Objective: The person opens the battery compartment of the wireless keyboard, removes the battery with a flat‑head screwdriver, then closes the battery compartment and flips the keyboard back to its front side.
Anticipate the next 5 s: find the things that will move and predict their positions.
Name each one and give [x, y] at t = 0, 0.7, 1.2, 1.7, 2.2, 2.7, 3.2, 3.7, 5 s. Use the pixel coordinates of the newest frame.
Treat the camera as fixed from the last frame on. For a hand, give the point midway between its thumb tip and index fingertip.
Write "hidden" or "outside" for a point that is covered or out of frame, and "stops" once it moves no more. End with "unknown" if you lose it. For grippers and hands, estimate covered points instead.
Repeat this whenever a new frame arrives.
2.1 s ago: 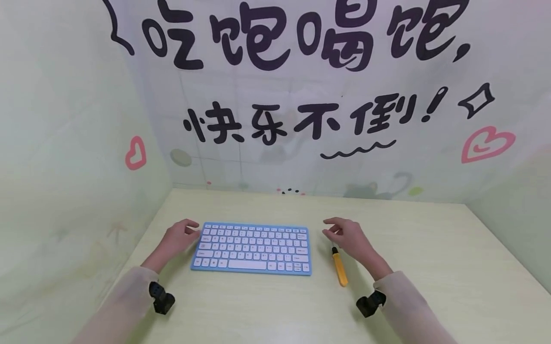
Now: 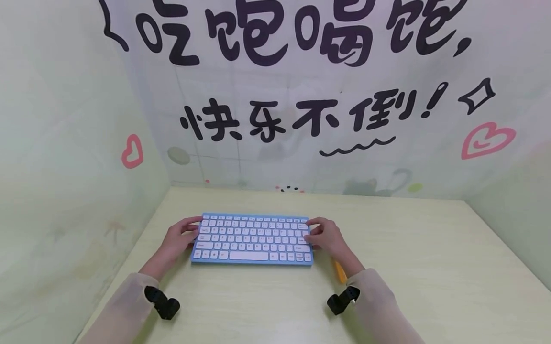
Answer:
blue wireless keyboard: [253, 240] [251, 234] [253, 231] [253, 228] [252, 224] [250, 219] [244, 215] [239, 212] [244, 207]
left hand: [199, 224] [198, 213] [199, 208] [198, 201] [198, 193] [199, 184] [196, 173] [192, 170] [207, 168]
right hand: [307, 231] [307, 229] [308, 228] [307, 227] [304, 226] [300, 226] [295, 228] [290, 229] [250, 243]

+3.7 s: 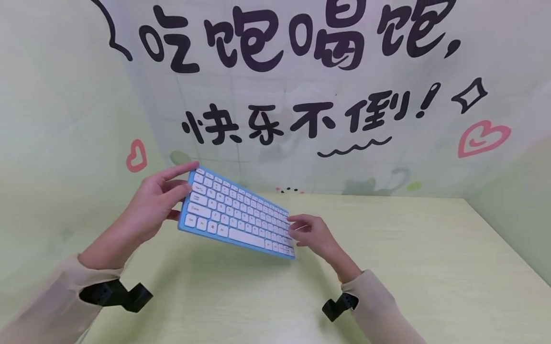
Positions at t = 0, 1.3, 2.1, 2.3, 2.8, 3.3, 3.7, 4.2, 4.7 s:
blue wireless keyboard: [238, 212] [244, 207] [247, 200] [250, 199] [253, 197] [260, 192] [269, 193] [280, 188] [286, 182]
left hand: [193, 172] [207, 169] [225, 165] [230, 164] [241, 162] [255, 154] [262, 148] [274, 155] [271, 177]
right hand: [289, 228] [249, 241] [259, 229] [261, 228] [267, 226] [275, 221] [279, 213] [293, 205] [300, 199]

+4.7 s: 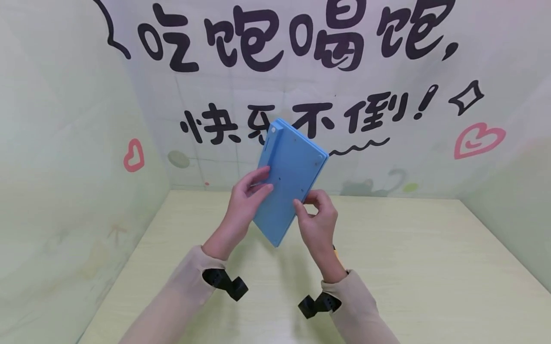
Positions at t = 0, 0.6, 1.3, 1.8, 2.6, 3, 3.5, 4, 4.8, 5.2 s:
blue wireless keyboard: [286, 183] [286, 179] [288, 175] [291, 172] [294, 178] [292, 181] [289, 185] [280, 187] [268, 202] [263, 217]
small blue battery cover: hidden hidden hidden [280, 123] [304, 126] [304, 131] [306, 134] [301, 137] [303, 160] [305, 183]
left hand: [271, 177] [262, 203] [254, 217] [252, 220] [240, 219] [236, 219] [229, 217] [217, 214] [201, 213] [196, 215]
right hand: [300, 199] [300, 194] [305, 188] [308, 187] [315, 189] [314, 190] [313, 192] [326, 184] [332, 185] [324, 198]

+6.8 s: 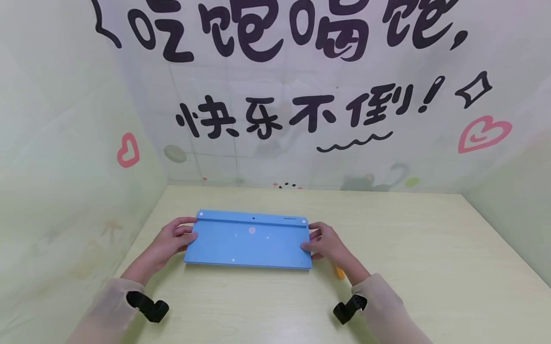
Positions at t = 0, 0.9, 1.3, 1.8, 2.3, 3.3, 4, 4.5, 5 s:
blue wireless keyboard: [250, 240] [249, 248] stops
small blue battery cover: [290, 219] [288, 227] stops
left hand: [196, 227] [199, 238] [199, 241] [199, 242] [219, 225] [286, 231] [288, 233] stops
right hand: [305, 238] [303, 247] stops

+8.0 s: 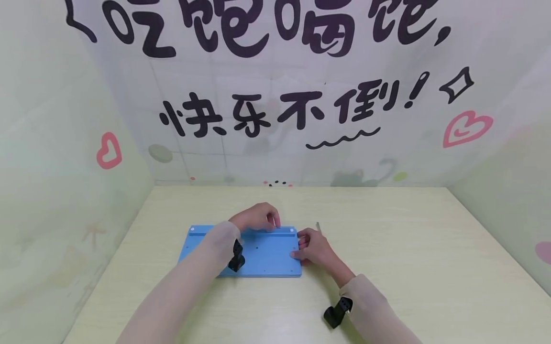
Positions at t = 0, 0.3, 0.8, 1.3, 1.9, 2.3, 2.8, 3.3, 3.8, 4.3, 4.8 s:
small blue battery cover: [278, 228] [276, 228] [272, 223] [267, 218] stops
left hand: [277, 228] [277, 227] [270, 221] [264, 218] [263, 218] [263, 218] [262, 219] [263, 219] [262, 217] [264, 223] [264, 230]

